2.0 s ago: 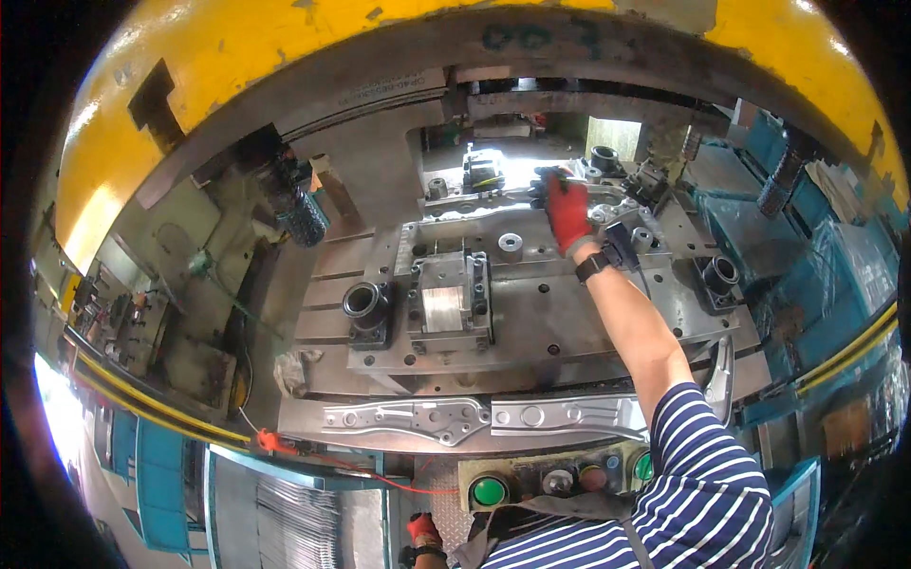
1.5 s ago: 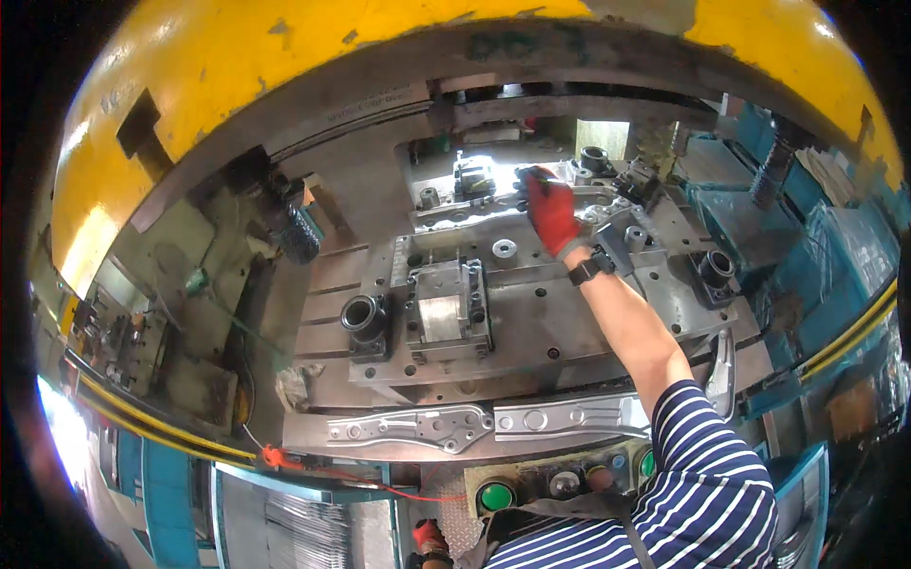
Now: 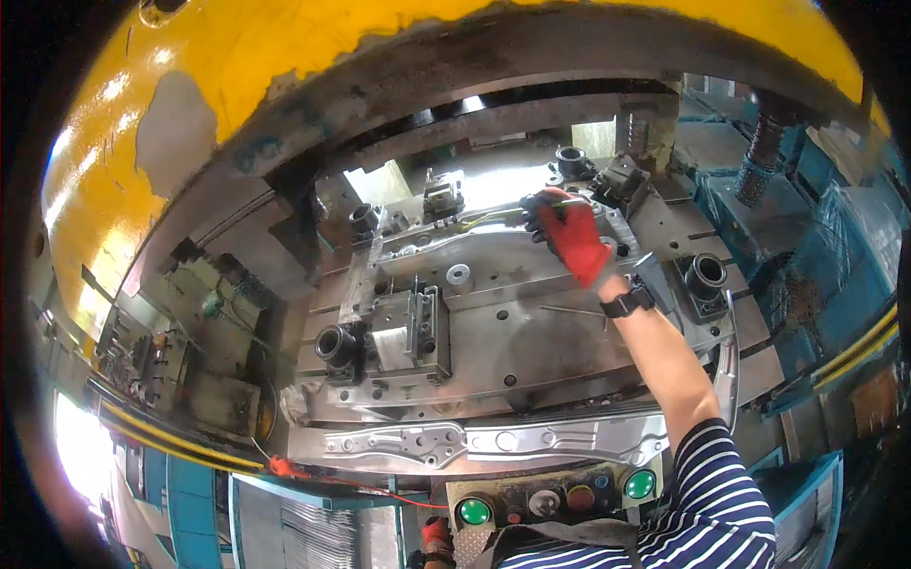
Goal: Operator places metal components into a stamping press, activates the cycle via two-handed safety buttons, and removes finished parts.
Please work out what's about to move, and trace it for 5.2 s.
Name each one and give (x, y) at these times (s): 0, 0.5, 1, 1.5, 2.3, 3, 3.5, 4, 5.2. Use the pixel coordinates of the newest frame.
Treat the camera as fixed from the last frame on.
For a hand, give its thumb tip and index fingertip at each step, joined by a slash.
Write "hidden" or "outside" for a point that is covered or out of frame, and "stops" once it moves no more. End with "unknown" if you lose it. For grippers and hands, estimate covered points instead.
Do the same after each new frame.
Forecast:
thin green-handled oil brush: (520, 212) (506, 215) (430, 238) (425, 247) (758, 286) (739, 298) stops
long stamped metal bracket: (727, 373) (727, 373) (727, 373) (727, 373) (727, 373) (727, 371) (721, 369) (757, 404) (486, 216)
left hand: (446, 517)/(447, 521) (448, 520)/(449, 522) (444, 517)/(448, 520) (445, 519)/(447, 518) (448, 504)/(444, 498) (441, 541)/(433, 533) (433, 524)/(432, 521) (424, 529)/(425, 525) (412, 519)/(410, 515)
right hand: (537, 207)/(529, 200) (528, 206)/(521, 203) (450, 234)/(440, 225) (442, 247)/(432, 232) (757, 285)/(758, 275) (712, 359)/(739, 341) (703, 365)/(732, 349) (751, 396)/(750, 388) (513, 234)/(490, 218)

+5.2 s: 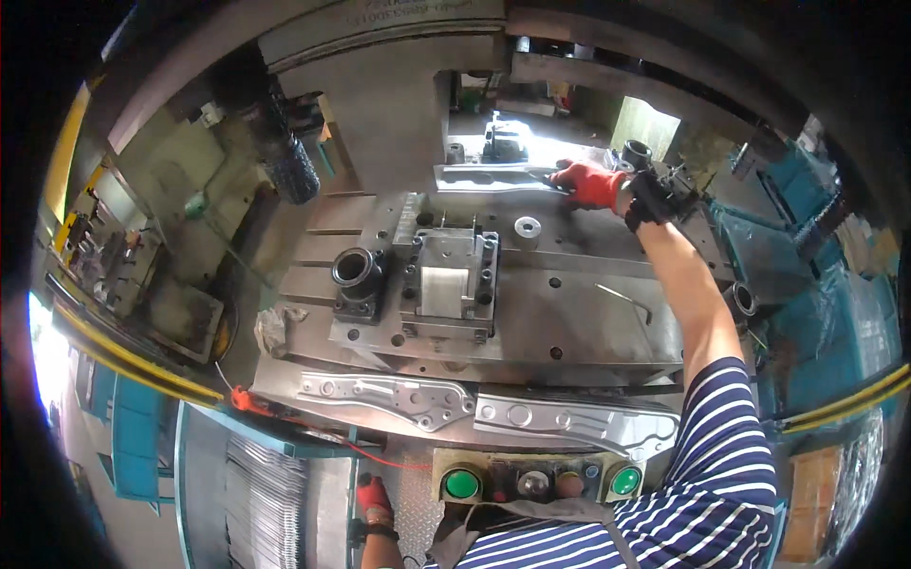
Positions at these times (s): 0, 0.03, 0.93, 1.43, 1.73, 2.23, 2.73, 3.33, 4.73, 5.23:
long stamped metal bracket: (558, 178) (557, 178) (605, 201) (605, 201) (605, 201) (605, 201) (605, 201) (605, 201) (562, 190) (546, 162)
long stamped metal bracket: (576, 421) (576, 421) (576, 421) (576, 421) (576, 421) (576, 421) (576, 421) (579, 411) (682, 321) (685, 323)
left hand: (376, 478)/(374, 473) (378, 477)/(375, 473) (418, 460)/(421, 453) (436, 464)/(425, 448) (440, 465)/(427, 451) (433, 463)/(418, 452) (426, 462)/(415, 452) (440, 465)/(400, 449) (583, 209)/(580, 168) (558, 161)/(561, 140)
right hand: (567, 204)/(549, 181) (565, 205)/(547, 183) (694, 448)/(705, 429) (615, 470)/(621, 452) (613, 469)/(622, 450) (612, 468)/(624, 448) (622, 473)/(631, 461) (577, 435)/(565, 402) (696, 310)/(683, 310) (705, 312)/(690, 305)

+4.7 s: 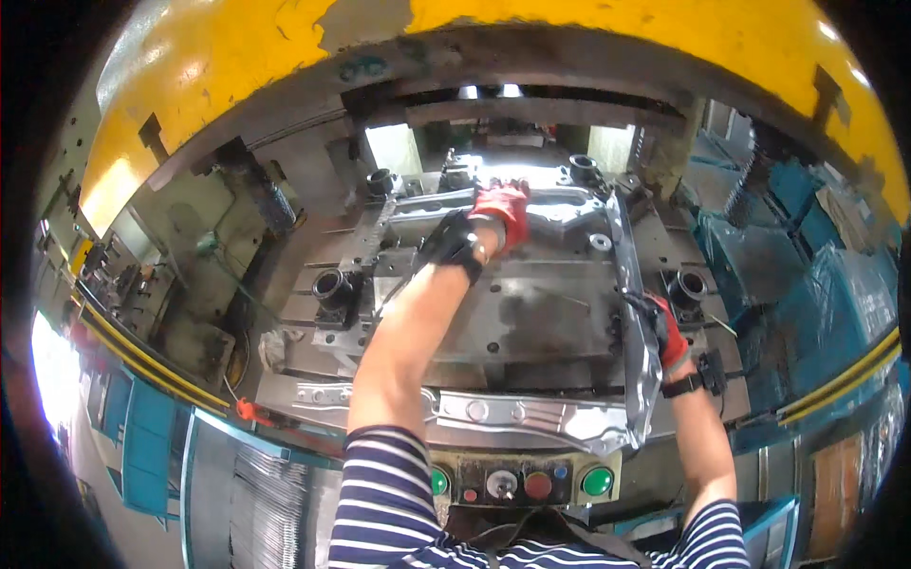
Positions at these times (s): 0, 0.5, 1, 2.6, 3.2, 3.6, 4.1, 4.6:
long stamped metal bracket: (498, 208) (485, 186) (353, 392) (364, 397) stops
long stamped metal bracket: (636, 316) (646, 320) (656, 308) (505, 205) stops
left hand: (521, 222)/(516, 187) (497, 184)/(498, 165) (329, 398)/(322, 353) (394, 469)/(373, 450) (426, 479)/(413, 459) (424, 476)/(411, 457) (421, 478)/(404, 464) (443, 478)/(414, 446)
right hand: (637, 299)/(624, 301) (654, 303)/(639, 299) (658, 303)/(645, 289) (554, 311)/(557, 272) (593, 479)/(606, 468) (591, 476)/(605, 468) (593, 478)/(609, 469) (523, 429)/(508, 397)

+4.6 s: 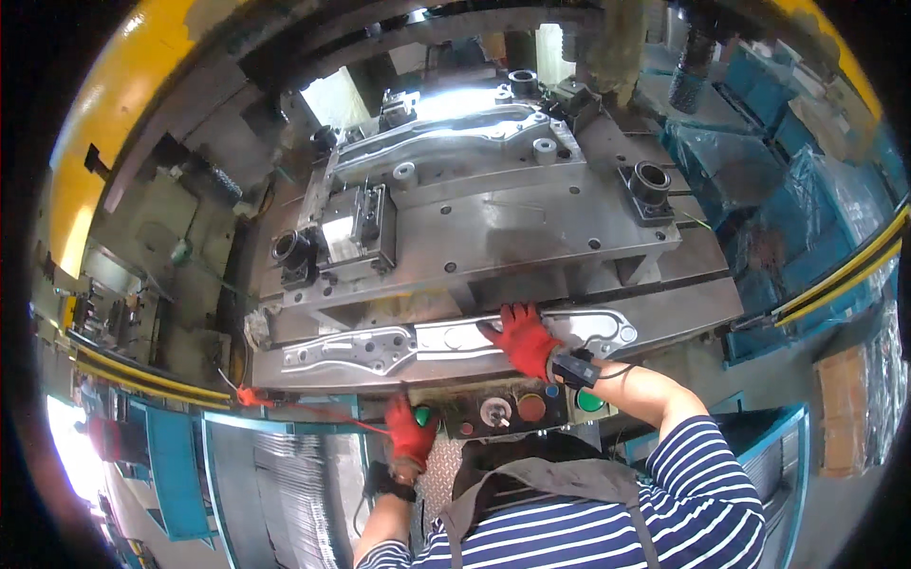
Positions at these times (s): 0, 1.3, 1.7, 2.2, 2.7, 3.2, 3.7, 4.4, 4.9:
long stamped metal bracket: (453, 129) (440, 134) (427, 125) (329, 356) (351, 356) (343, 350) stops
long stamped metal bracket: (524, 334) (588, 211) (593, 214) (606, 209) (546, 145) (440, 124) (431, 132) (442, 131) (442, 131)
left hand: (438, 417)/(403, 389) (458, 138)/(454, 118) (432, 136)/(432, 95) (323, 366)/(312, 324) (358, 365)/(345, 337) (342, 405)/(311, 385) (363, 425)/(330, 408) (427, 423)/(415, 403) (427, 422)/(406, 407)
right hand: (506, 352)/(484, 321) (578, 173)/(569, 182) (593, 167)/(576, 180) (596, 164)/(582, 167) (548, 166)/(537, 126) (439, 140)/(424, 132) (440, 148)/(426, 131) (605, 389)/(616, 362) (591, 395)/(604, 380)

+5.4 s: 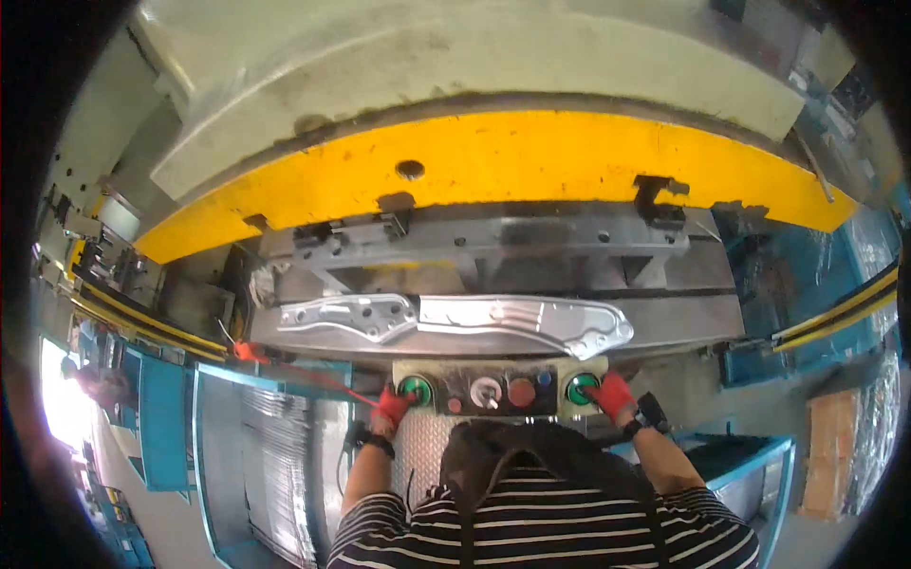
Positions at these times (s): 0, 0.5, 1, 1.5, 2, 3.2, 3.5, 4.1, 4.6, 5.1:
long stamped metal bracket: (469, 112) (469, 112) (469, 112) (469, 112) (461, 112) (332, 323) (353, 321) (349, 314) stops
long stamped metal bracket: (527, 317) (527, 317) (517, 299) (607, 201) (606, 205) (616, 192) (560, 138) (466, 114) stops
left hand: (417, 397)/(401, 380) (417, 398)/(393, 384) (511, 400)/(506, 349) (636, 285)/(595, 228) (516, 142)/(504, 107) (329, 333)/(330, 294) (347, 333)/(343, 297) (339, 365)/(311, 339) (401, 395)/(387, 377) (416, 392)/(407, 376)
right hand: (584, 389)/(602, 379) (527, 363)/(526, 320) (518, 324)/(504, 290) (598, 159)/(583, 159) (597, 169)/(584, 171) (601, 171)/(597, 172) (554, 162)/(551, 122) (456, 132)/(445, 114) (580, 265)/(590, 224) (584, 389)/(594, 373)

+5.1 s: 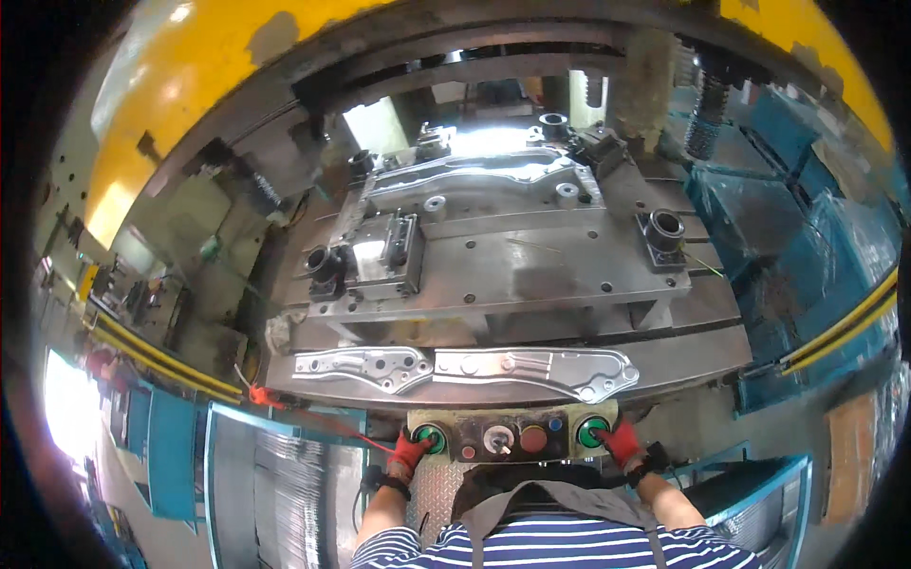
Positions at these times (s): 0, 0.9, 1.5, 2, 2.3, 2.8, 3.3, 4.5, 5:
long stamped metal bracket: (477, 168) (477, 168) (477, 168) (477, 168) (477, 168) (469, 167) (438, 157) (363, 366) (356, 368)
long stamped metal bracket: (535, 367) (535, 367) (535, 367) (597, 256) (599, 255) (603, 256) (605, 287) (541, 363) (541, 363)
left hand: (431, 440)/(421, 424) (427, 439)/(413, 429) (477, 447)/(457, 414) (635, 329)/(609, 262) (631, 276)/(616, 228) (471, 185)/(466, 155) (418, 169)/(418, 133) (346, 367)/(333, 342) (357, 427)/(331, 397)
right hand: (595, 431)/(605, 415) (596, 433)/(610, 426) (512, 378)/(493, 353) (593, 243)/(584, 239) (614, 214)/(588, 215) (593, 218)/(584, 220) (594, 310)/(597, 268) (690, 317)/(709, 302) (693, 260)/(695, 256)

